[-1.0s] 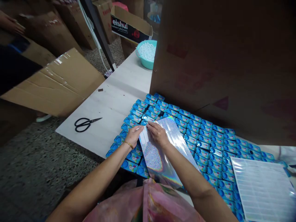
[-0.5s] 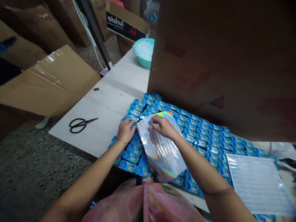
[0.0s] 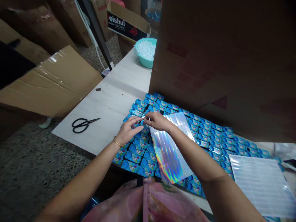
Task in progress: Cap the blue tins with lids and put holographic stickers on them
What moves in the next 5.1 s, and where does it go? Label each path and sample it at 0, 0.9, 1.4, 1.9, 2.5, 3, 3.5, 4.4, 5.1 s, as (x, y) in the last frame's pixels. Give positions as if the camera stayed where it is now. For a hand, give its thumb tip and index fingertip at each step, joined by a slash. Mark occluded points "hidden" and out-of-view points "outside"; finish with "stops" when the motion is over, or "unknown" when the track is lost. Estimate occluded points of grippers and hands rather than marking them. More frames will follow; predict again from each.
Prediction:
holographic sticker strip: (144, 120) (136, 105) (138, 102) (142, 103) stops
holographic sticker strip: hidden hidden hidden hidden hidden hidden (165, 115) (146, 105) (146, 101)
left hand: (142, 127)/(144, 120) (134, 99)/(131, 100) (136, 99)/(134, 100) unknown
right hand: (145, 122)/(146, 124) (140, 105)/(141, 108) (141, 104)/(143, 104) (156, 101)/(156, 102) (161, 119)/(158, 116) (161, 120)/(159, 114) (168, 115)/(167, 115) (148, 105)/(148, 109) (150, 102)/(152, 101)

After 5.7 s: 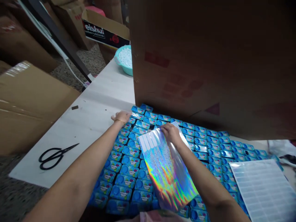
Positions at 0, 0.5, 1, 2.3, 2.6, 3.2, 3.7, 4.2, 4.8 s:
holographic sticker sheet: (167, 166) (169, 166) (171, 166) (171, 162) (168, 166) (170, 169) (170, 170) (171, 169) (171, 174)
left hand: (133, 112)/(130, 117) (150, 136)/(147, 135) (151, 134)/(149, 135) (152, 133)/(152, 135) (154, 136)/(154, 136) (154, 135)/(150, 141) (154, 135)/(152, 139) (156, 135)/(154, 138) (152, 132)/(152, 130)
right hand: (163, 128)/(161, 127) (155, 134)/(152, 131) (157, 135)/(153, 132) (158, 135)/(155, 131) (155, 134)/(155, 134) (161, 131)/(164, 134) (157, 140)/(153, 133) (159, 138)/(154, 134) (165, 132)/(165, 134)

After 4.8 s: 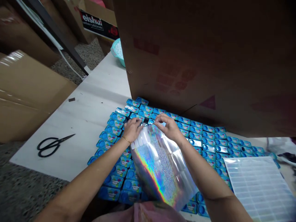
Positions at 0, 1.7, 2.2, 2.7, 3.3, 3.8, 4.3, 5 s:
holographic sticker sheet: (163, 166) (155, 162) (155, 162) (155, 162) (162, 164) (162, 162) (161, 162) (158, 159)
holographic sticker strip: (151, 123) (129, 102) (130, 103) (133, 103) stops
holographic sticker strip: hidden hidden hidden hidden hidden hidden (155, 128) (143, 118)
left hand: (143, 124)/(144, 123) (126, 100)/(124, 100) (124, 101)/(125, 100) (128, 100)/(128, 103) (146, 131)/(144, 130) (145, 129)/(144, 130) (144, 129)/(144, 128) (140, 112)/(140, 113)
right hand: (155, 124)/(155, 126) (134, 104)/(136, 103) (136, 103)/(138, 102) (153, 106)/(148, 102) (150, 131)/(146, 127) (150, 133)/(146, 129) (159, 129)/(157, 131) (147, 120)/(146, 119)

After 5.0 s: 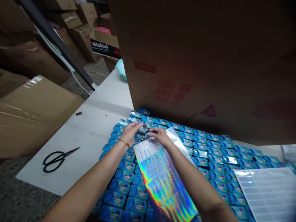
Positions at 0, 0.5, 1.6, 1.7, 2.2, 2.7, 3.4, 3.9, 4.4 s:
holographic sticker strip: (145, 129) (141, 111) (143, 110) (143, 112) (145, 112) stops
holographic sticker strip: hidden hidden hidden hidden hidden hidden (133, 146) (110, 150) (115, 130)
left hand: (143, 124)/(142, 124) (137, 107)/(136, 108) unknown
right hand: (149, 131)/(149, 130) (145, 112)/(145, 115) (146, 115)/(144, 112) (146, 114)/(144, 112) (161, 137)/(158, 133) (159, 140)/(156, 138) (135, 149)/(133, 143) (114, 150)/(115, 153) (119, 129)/(121, 132)

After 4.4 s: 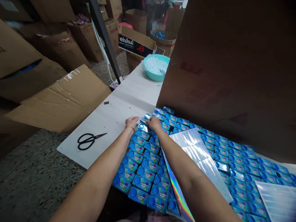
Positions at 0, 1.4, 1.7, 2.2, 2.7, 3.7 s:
holographic sticker sheet: (194, 171) (191, 171) (194, 171) (196, 174) (199, 175) (204, 179)
left hand: (140, 117)/(139, 117) (174, 138)/(174, 133) (175, 138)/(174, 134) (180, 137)/(179, 131) (185, 131)/(183, 133) (186, 135)/(186, 130)
right hand: (146, 121)/(147, 123) (185, 134)/(181, 129) (188, 134)/(184, 130) (186, 134)/(186, 127) (189, 132)/(187, 132) (205, 139)/(203, 141)

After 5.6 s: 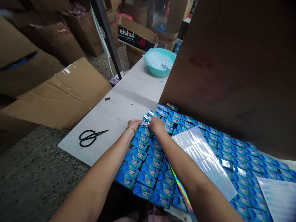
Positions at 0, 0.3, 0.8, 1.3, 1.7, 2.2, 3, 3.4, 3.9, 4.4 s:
holographic sticker sheet: (200, 165) (200, 165) (194, 169) (195, 170) (202, 179) (199, 172) (199, 172) (199, 172) (192, 172) (193, 171)
holographic sticker strip: hidden hidden hidden hidden (205, 138) (160, 136) (143, 130) (144, 129) (148, 129) (153, 130)
left hand: (144, 122)/(142, 122) (141, 125)/(142, 123) (189, 137)/(187, 130) (188, 134)/(186, 131) (198, 139)/(197, 129) (158, 131)/(155, 128) (139, 126)/(138, 126) (142, 128)/(140, 128) (162, 134)/(164, 129) (189, 141)/(191, 133)
right hand: (150, 124)/(152, 121) (151, 130)/(148, 126) (196, 129)/(192, 125) (198, 137)/(194, 135) (204, 136)/(202, 138) (162, 139)/(163, 142) (147, 132)/(149, 132) (147, 132)/(151, 129) (192, 134)/(187, 130) (198, 134)/(192, 129)

